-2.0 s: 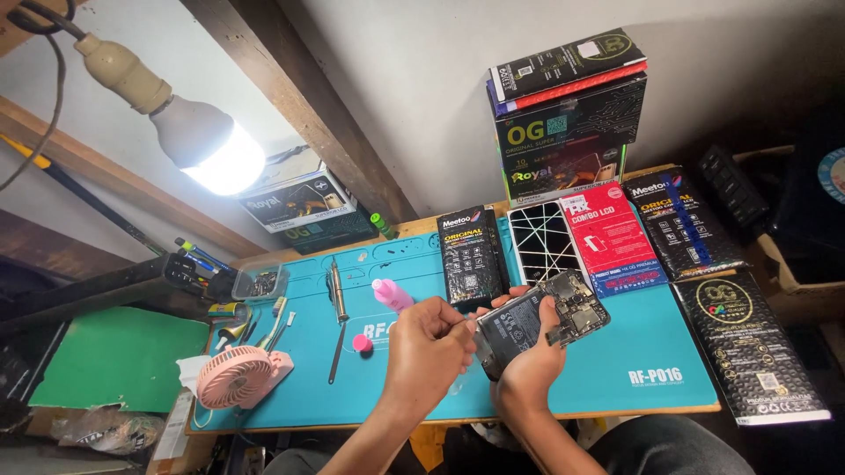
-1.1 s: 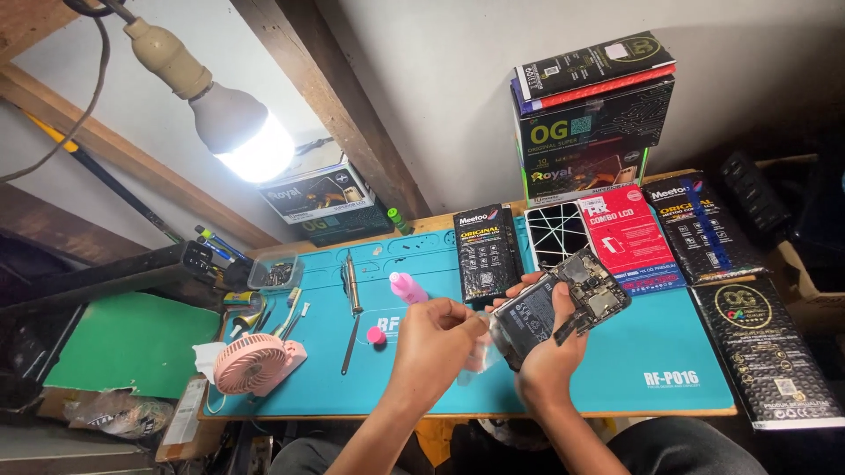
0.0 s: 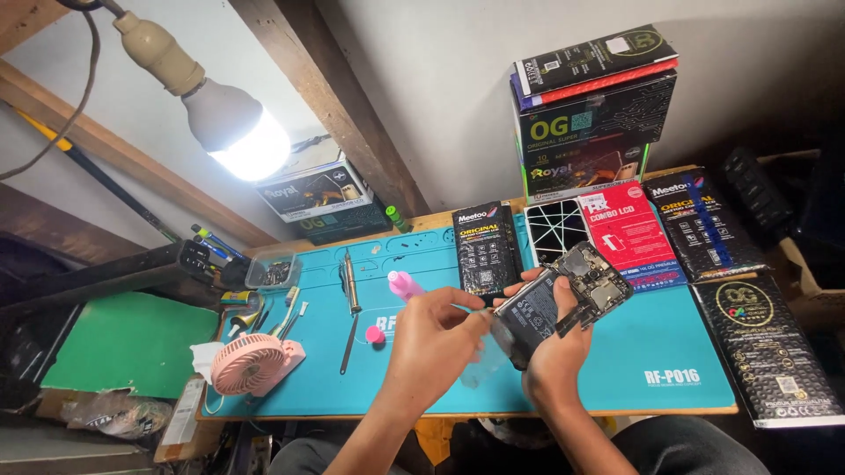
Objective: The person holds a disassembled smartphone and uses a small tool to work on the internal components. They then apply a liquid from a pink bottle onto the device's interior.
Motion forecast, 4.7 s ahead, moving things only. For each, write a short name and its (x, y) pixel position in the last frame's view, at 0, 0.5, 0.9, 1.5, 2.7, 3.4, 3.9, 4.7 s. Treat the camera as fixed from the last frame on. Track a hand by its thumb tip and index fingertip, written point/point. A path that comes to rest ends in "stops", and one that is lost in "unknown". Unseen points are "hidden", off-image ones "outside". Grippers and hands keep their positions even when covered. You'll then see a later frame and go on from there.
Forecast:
disassembled smartphone: (558, 302) (559, 300) (561, 301) (565, 300) (561, 302) (568, 302) (601, 291) (568, 293)
clear plastic sheet: (483, 354) (486, 350) (489, 353) (488, 328) (484, 324) (498, 337) (512, 316) (491, 329)
left hand: (483, 315)/(489, 312) (482, 312)/(484, 314) (489, 310)/(483, 314) (494, 314)/(492, 327) (500, 316)/(497, 327) (492, 300)/(490, 322) (434, 360)/(431, 370) (401, 350)/(387, 379)
right hand: (562, 283)/(529, 280) (565, 278)/(529, 275) (565, 284)/(530, 277) (567, 280)/(533, 278) (566, 284)/(530, 282) (573, 282)/(537, 276) (617, 269)/(577, 258) (577, 269)/(542, 265)

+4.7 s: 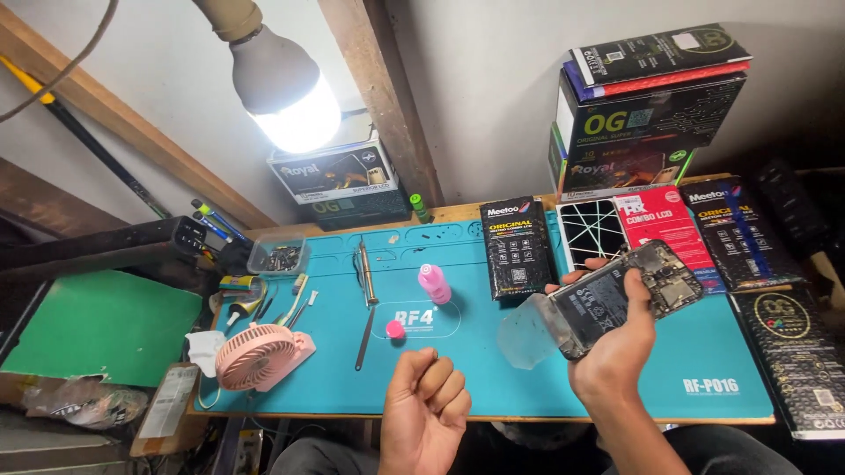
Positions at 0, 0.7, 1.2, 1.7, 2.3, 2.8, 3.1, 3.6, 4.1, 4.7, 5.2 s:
disassembled smartphone: (621, 298) (604, 297) (599, 300) (601, 298) (601, 299) (653, 284) (617, 289) (594, 297) (585, 304) (597, 303) (601, 302)
clear plastic sheet: (529, 331) (503, 341) (495, 344) (507, 342) (550, 348) (507, 372) (470, 365) stops
flat dark pry tool: (364, 339) (364, 339) (364, 339) (364, 339) (364, 339) (364, 339) (367, 327) (380, 345) (521, 344) (531, 339) (531, 333)
left hand: (433, 349)/(418, 380) (443, 363)/(435, 366) (406, 366)/(397, 344) (361, 332)/(354, 331) (498, 341)/(499, 353) (458, 367)/(461, 378) (389, 339)/(382, 340) (383, 352)/(379, 340) (520, 347)/(527, 361) (529, 343)/(534, 357) (528, 336)/(530, 354)
right hand: (633, 274)/(591, 267) (614, 273)/(575, 268) (606, 275)/(569, 270) (605, 273)/(571, 266) (600, 277)/(570, 268) (649, 257)/(625, 250) (621, 261)/(591, 255) (600, 266)/(569, 259) (590, 273)/(560, 267) (607, 277)/(571, 271) (610, 283)/(573, 276)

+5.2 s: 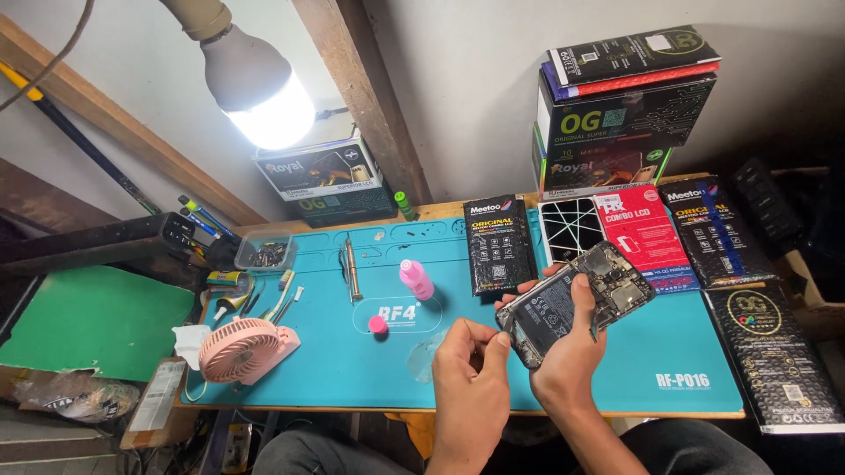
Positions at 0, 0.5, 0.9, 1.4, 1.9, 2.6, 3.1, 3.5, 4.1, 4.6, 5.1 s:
disassembled smartphone: (572, 301) (569, 301) (566, 298) (570, 296) (569, 300) (570, 308) (569, 308) (567, 306) (565, 308) (608, 297) (562, 304)
flat dark pry tool: (506, 331) (504, 328) (508, 331) (501, 332) (472, 341) (478, 342) (468, 347) (468, 345) (471, 345) (413, 349) (332, 353)
left hand: (501, 334)/(502, 351) (503, 331)/(493, 351) (507, 339)/(504, 368) (499, 337)/(496, 366) (489, 332)/(484, 339) (495, 325)/(491, 342) (494, 324)/(482, 344) (490, 329)/(484, 354) (489, 333)/(478, 355) (414, 348)/(420, 365) (404, 352)/(384, 334)
right hand: (580, 281)/(546, 275) (579, 277)/(543, 277) (583, 268)/(548, 267) (586, 268)/(548, 269) (581, 277)/(545, 276) (581, 285)/(546, 282) (583, 289)/(544, 284) (573, 288)/(540, 282) (567, 293)/(533, 285) (623, 271)/(590, 265) (577, 271)/(544, 267)

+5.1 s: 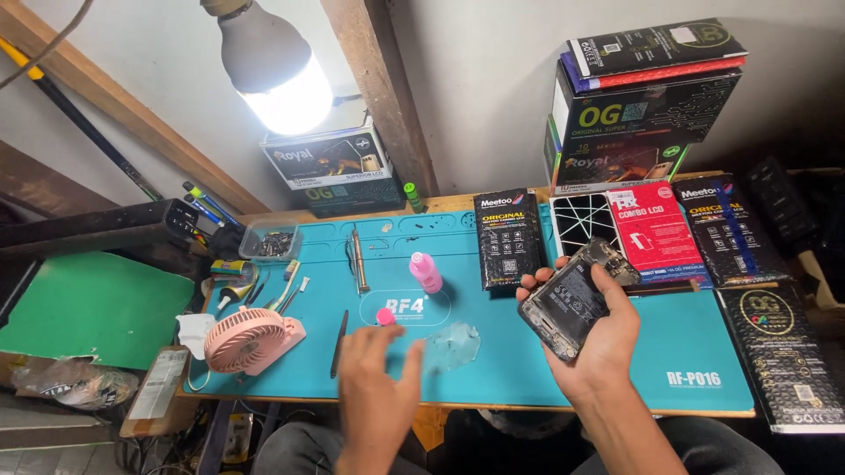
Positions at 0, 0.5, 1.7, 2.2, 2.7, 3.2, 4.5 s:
disassembled smartphone: (578, 300) (590, 295) (587, 306) (590, 302) (596, 311) (588, 310) (582, 303)
clear plastic sheet: (452, 347) (474, 346) (541, 356) (541, 354) (535, 341) (511, 336) (504, 345)
flat dark pry tool: (338, 343) (338, 343) (338, 343) (338, 343) (338, 343) (338, 343) (355, 328)
left hand: (414, 344)/(394, 327) (461, 343)/(473, 349) (507, 319)/(504, 338) (511, 314)/(503, 333) (508, 310)/(503, 331) (513, 307)/(504, 332) (353, 338)/(353, 338)
right hand: (595, 266)/(560, 262) (601, 270)/(563, 266) (586, 289)/(546, 280) (590, 288)/(549, 278) (592, 302)/(555, 288) (591, 295)/(557, 283) (591, 283)/(560, 276)

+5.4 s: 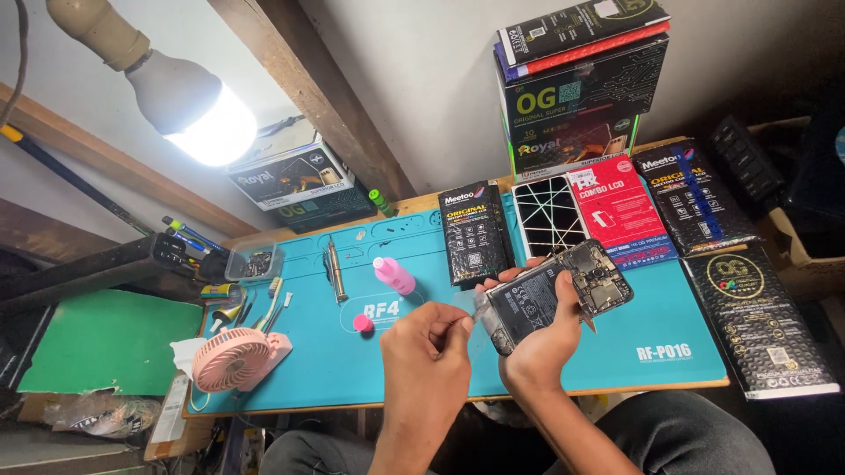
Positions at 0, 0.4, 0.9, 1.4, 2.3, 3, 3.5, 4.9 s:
disassembled smartphone: (554, 294) (551, 288) (534, 295) (531, 300) (533, 295) (535, 299) (532, 297) (513, 297)
clear plastic sheet: (473, 309) (468, 306) (459, 356) (457, 360) (467, 368) (472, 369) (461, 363) (440, 336)
flat dark pry tool: hidden hidden hidden hidden (447, 319) hidden hidden (460, 379)
left hand: (463, 320)/(474, 325) (463, 316)/(457, 313) (461, 307)/(456, 329) (455, 305)/(452, 332) (460, 315)/(455, 335) (457, 316)/(452, 343) (451, 312)/(454, 336) (438, 328)/(440, 333)
right hand: (563, 275)/(530, 268) (562, 267)/(529, 262) (539, 272)/(506, 269) (532, 278)/(499, 276) (543, 271)/(509, 272) (546, 277)/(511, 276) (534, 282)/(499, 280) (511, 275)/(473, 280)

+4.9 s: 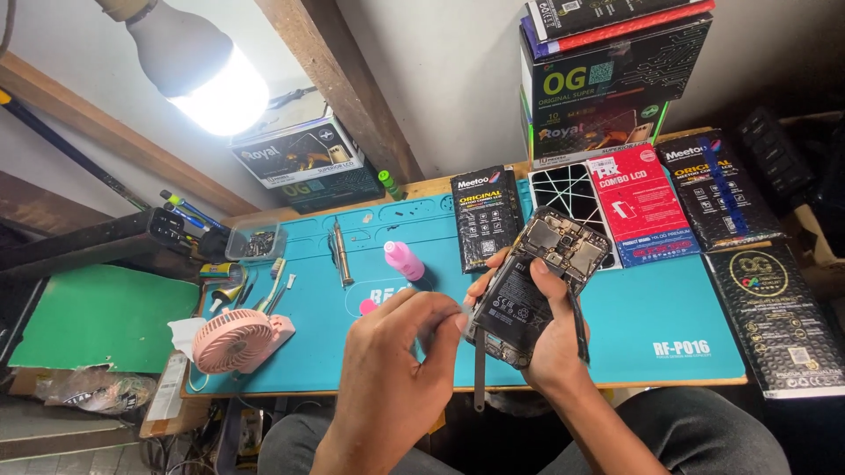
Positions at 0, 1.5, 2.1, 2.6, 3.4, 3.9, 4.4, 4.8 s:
disassembled smartphone: (536, 286) (533, 282) (610, 253) (518, 283) (520, 294) (550, 270) (529, 276) (527, 279)
clear plastic sheet: (461, 325) (457, 303) (504, 254) (435, 326) (460, 330) (463, 300) (464, 324) (461, 336)
flat dark pry tool: (479, 369) (492, 362) (353, 338) (340, 327) stops
pink bottle: (404, 261) (404, 261) (404, 261) (404, 261) (404, 261) (404, 261) (422, 275) (445, 294)
left hand: (459, 316)/(461, 321) (472, 293)/(466, 300) (363, 357)/(372, 370) (434, 315)/(435, 306) (458, 316)/(456, 335) (413, 281)/(398, 274) (428, 287)/(427, 259) (428, 300)/(445, 278)
right hand: (536, 264)/(493, 268) (537, 249)/(501, 257) (621, 225)/(583, 221) (506, 257)/(484, 259) (510, 268)/(485, 274) (534, 248)/(520, 237) (514, 248)/(497, 237) (514, 249)/(490, 241)

